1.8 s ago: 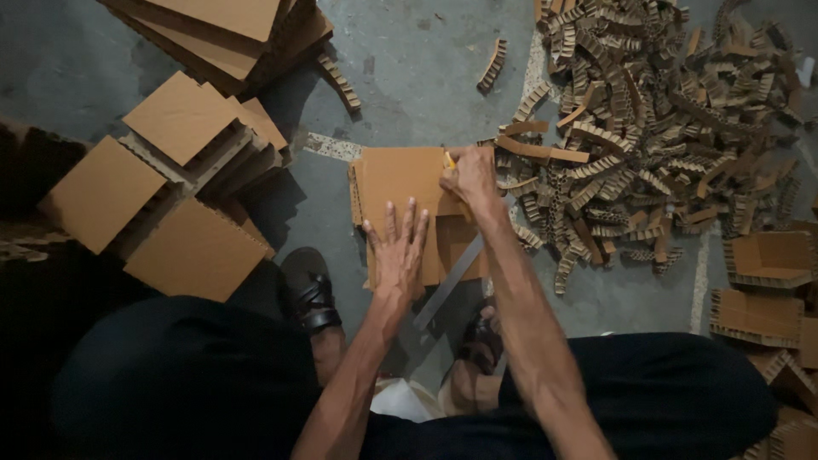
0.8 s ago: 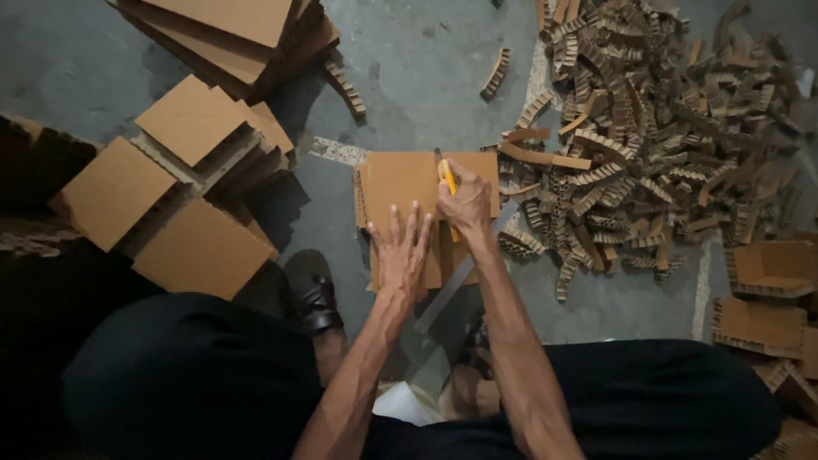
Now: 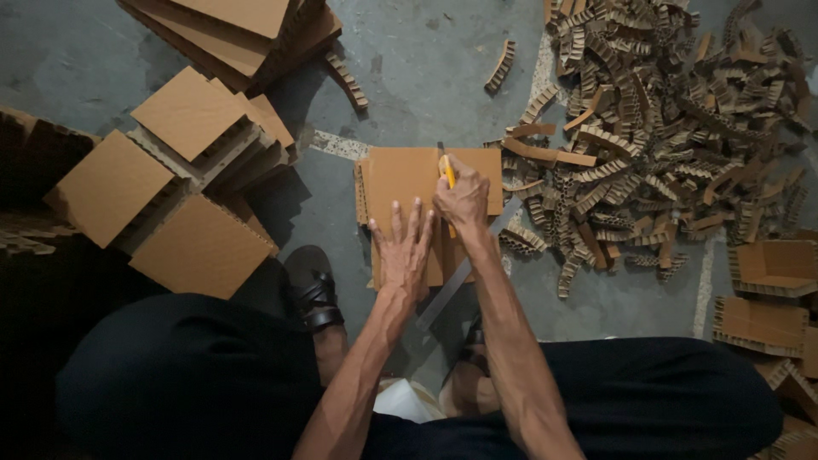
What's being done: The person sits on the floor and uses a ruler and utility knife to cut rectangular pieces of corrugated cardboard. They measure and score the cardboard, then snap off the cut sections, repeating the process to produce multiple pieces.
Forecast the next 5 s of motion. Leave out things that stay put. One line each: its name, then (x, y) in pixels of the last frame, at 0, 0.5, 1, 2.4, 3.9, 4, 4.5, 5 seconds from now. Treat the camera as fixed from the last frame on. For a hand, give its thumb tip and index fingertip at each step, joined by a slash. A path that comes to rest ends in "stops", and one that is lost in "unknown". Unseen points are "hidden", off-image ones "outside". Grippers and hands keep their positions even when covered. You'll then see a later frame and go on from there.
yellow utility knife: (449, 180) (450, 190) (472, 242) hidden hidden hidden hidden (523, 310)
L-shaped honeycomb cardboard piece: (415, 188) (415, 188) (415, 188) (435, 249) (457, 303) (462, 298) (483, 333) (477, 345)
left hand: (415, 280)/(429, 211) (414, 276)/(429, 210) (417, 262)/(430, 210) (414, 215)/(373, 165) (466, 292)/(462, 267) (465, 290)/(457, 263) (487, 390)/(491, 327) (494, 391)/(480, 359)
right hand: (448, 176)/(444, 174) (445, 178)/(450, 179) (468, 233)/(474, 213) (538, 277)/(539, 244) (550, 282)/(493, 264) (549, 298)/(511, 262) (523, 367)/(522, 310) (478, 351)/(508, 310)

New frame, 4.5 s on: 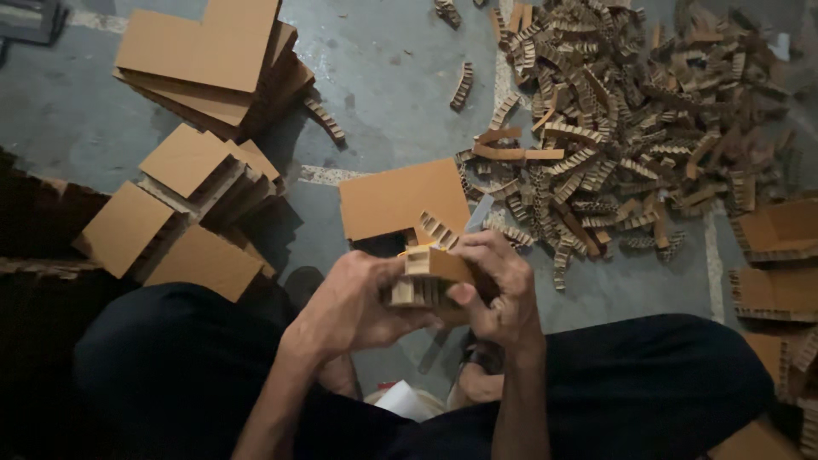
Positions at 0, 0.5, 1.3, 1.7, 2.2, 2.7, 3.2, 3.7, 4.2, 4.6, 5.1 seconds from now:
L-shaped honeycomb cardboard piece: (424, 275) (425, 289) (410, 283) (401, 293) (428, 284) (424, 281) (384, 274) (408, 294) (400, 292) (418, 293) (436, 242)
narrow honeycomb cardboard strip: hidden (439, 262) (427, 229) (411, 240) (550, 181) (605, 216) (676, 156) hidden hidden hidden hidden
left hand: (434, 322)/(434, 270) (443, 326)/(429, 300) (400, 310)/(399, 267) (391, 314)/(394, 276) (404, 313)/(404, 276) (399, 300)/(395, 267) (336, 297)/(330, 267) (338, 292)/(335, 263) (352, 290)/(343, 265) (423, 299)/(425, 250) (429, 275)/(420, 243)
right hand: (446, 285)/(455, 249) (415, 285)/(448, 255) (491, 278)/(480, 236) (429, 285)/(451, 257) (563, 211)/(522, 238) (614, 214)/(591, 229) (674, 149)/(703, 167) (645, 270)/(524, 264) (693, 300)/(615, 263) (433, 322)/(430, 204) (482, 230)/(481, 200)

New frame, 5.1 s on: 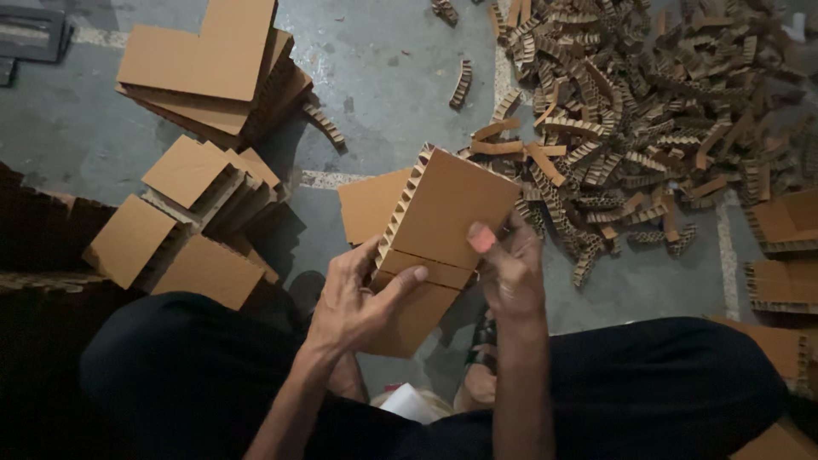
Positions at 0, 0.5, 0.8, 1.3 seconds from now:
L-shaped honeycomb cardboard piece: (435, 243) (423, 229) (405, 271) (422, 275)
left hand: (424, 276)/(418, 244) (431, 271)/(405, 258) (404, 255)/(402, 261) (438, 309)/(426, 273)
right hand: (480, 231)/(479, 200) (462, 229)/(472, 207) (405, 266)/(423, 230) (421, 255)/(444, 247)

